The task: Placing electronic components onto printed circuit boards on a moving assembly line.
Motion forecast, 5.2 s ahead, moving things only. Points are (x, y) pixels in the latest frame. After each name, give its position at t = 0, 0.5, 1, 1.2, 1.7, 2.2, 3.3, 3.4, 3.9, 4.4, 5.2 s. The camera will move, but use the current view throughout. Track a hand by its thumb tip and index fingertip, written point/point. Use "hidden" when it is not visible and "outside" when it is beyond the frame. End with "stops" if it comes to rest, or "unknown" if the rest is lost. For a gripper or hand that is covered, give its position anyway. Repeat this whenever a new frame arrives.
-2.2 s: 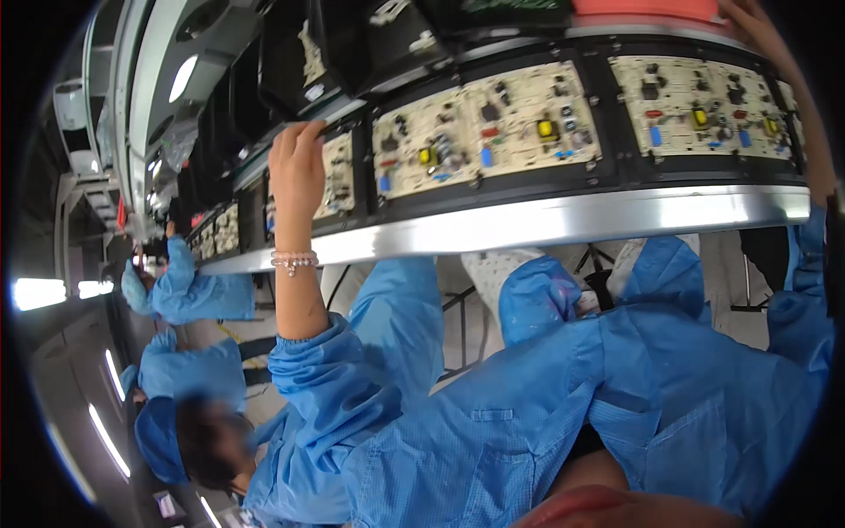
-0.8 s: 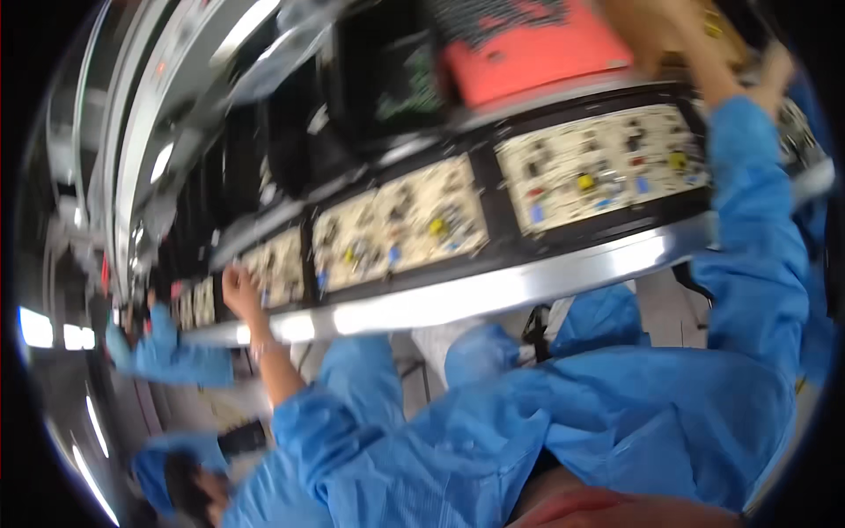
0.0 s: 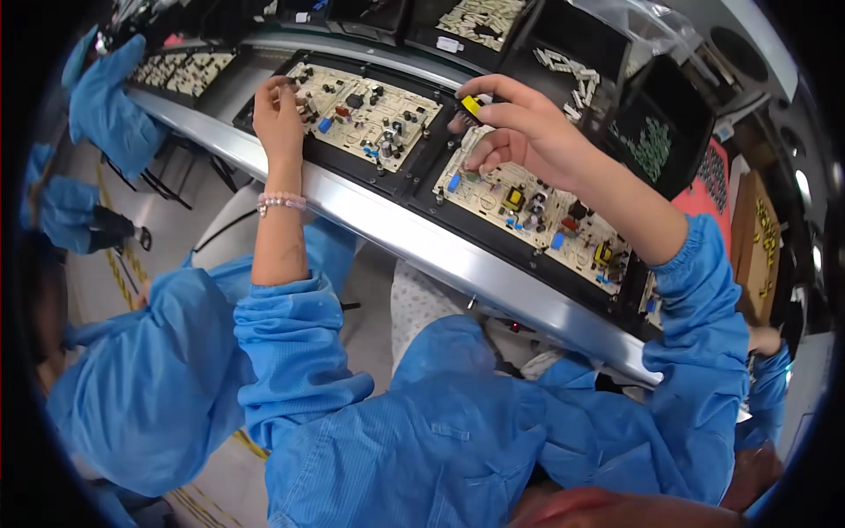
yellow and black transformer: (471, 106) (396, 110) (378, 124) (387, 131) (383, 132) hidden (383, 94) (381, 104) (377, 126) stops
left hand: (292, 85)/(288, 81) (302, 83)/(293, 76) (304, 82)/(301, 78) (305, 82)/(303, 78) (301, 81)/(299, 78) (292, 60)/(286, 58) (305, 86)/(298, 82) stops
right hand: (484, 112)/(461, 96) (405, 106)/(385, 104) (388, 121)/(371, 112) (390, 114)/(377, 108) (392, 128)/(385, 119) (349, 98)/(354, 93) (385, 105)/(378, 93) (379, 112)/(365, 104) (384, 129)/(372, 127) (384, 123)/(375, 119) (387, 121)/(381, 119)

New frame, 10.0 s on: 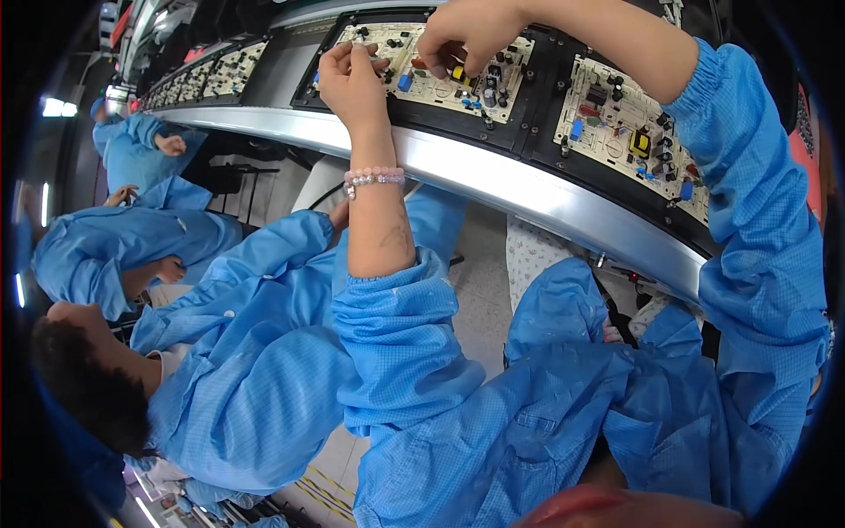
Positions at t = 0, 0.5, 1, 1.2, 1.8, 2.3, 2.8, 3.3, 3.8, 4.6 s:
yellow and black transformer: (461, 74) (482, 80) (476, 76) stops
small white plastic connector: (358, 44) (379, 37) hidden hidden hidden hidden (334, 44) (337, 48) (321, 45) hidden
left hand: (358, 45)/(357, 44) (359, 44)/(357, 43) (338, 66)/(330, 52) (337, 48)/(333, 43) (354, 48)/(349, 48) (349, 53)/(347, 53) (332, 42)/(321, 46) (334, 49)/(323, 55) (320, 44)/(308, 49) (328, 45)/(314, 45)
right hand: (477, 77)/(455, 73) (476, 64)/(459, 62) (558, 205)/(554, 189) (669, 237)/(675, 215) unknown

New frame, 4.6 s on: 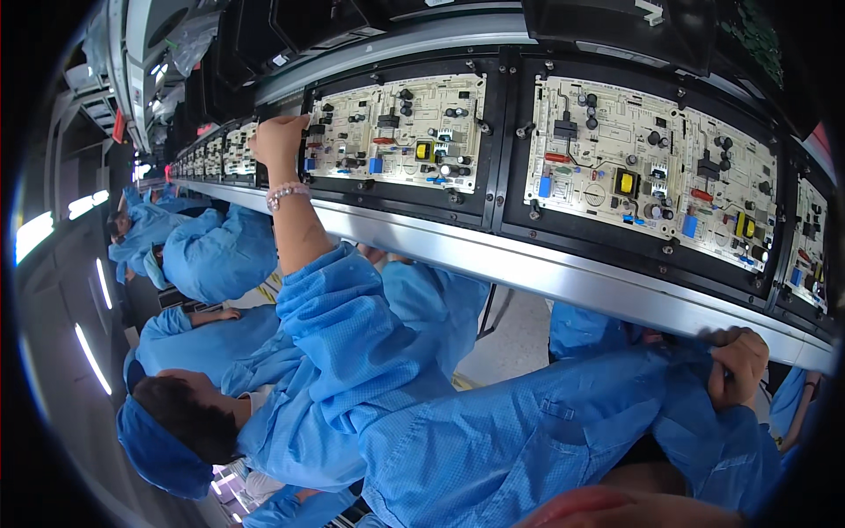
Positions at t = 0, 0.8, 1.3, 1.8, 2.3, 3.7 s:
left hand: (306, 117)/(296, 119) (310, 128)/(291, 123) outside (713, 35)/(701, 19) (710, 35)/(696, 18) (317, 179)/(320, 180)
right hand: (721, 361)/(717, 358) (713, 365)/(714, 350) (707, 355)/(707, 349) (815, 275)/(823, 254) unknown

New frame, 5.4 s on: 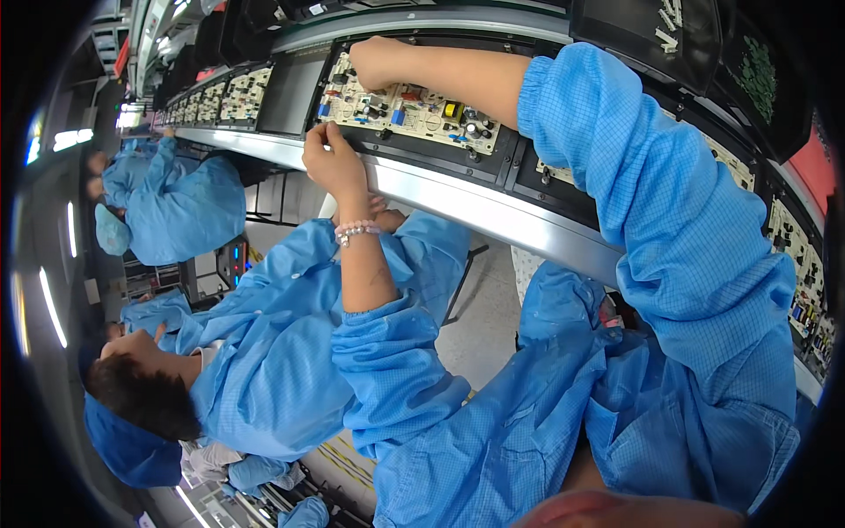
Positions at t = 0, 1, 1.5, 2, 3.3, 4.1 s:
left hand: (330, 125)/(328, 130) (317, 100)/(317, 98) (324, 100)/(327, 96) (322, 102)/(326, 100) (362, 108)/(345, 99) (351, 119)/(335, 113)
right hand: (365, 86)/(370, 80) (663, 342)/(657, 331) (671, 330)/(667, 325) unknown

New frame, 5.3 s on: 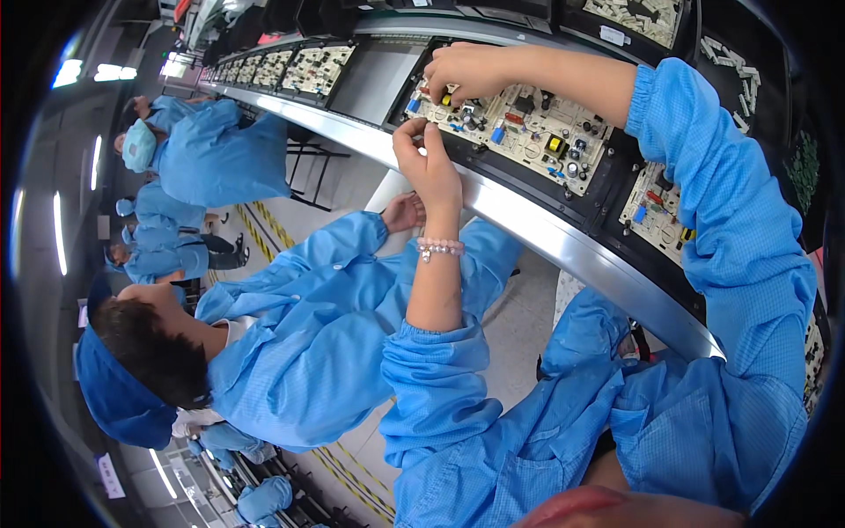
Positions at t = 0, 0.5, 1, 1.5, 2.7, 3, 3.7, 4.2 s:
yellow and black transformer: (448, 99) (453, 100) (456, 104) (458, 101) (458, 115) stops
left hand: (429, 127)/(423, 123) (432, 124)/(428, 121) (438, 123)/(432, 122) (440, 120)/(435, 119) (437, 115)/(434, 113) (423, 110)/(423, 111) (658, 135)/(631, 134) (673, 291)/(678, 287)
right hand: (457, 106)/(439, 103) (458, 100)/(439, 98) (464, 100)/(452, 99) (465, 97)/(452, 94) (553, 201)/(562, 183) (662, 328)/(681, 322) unknown

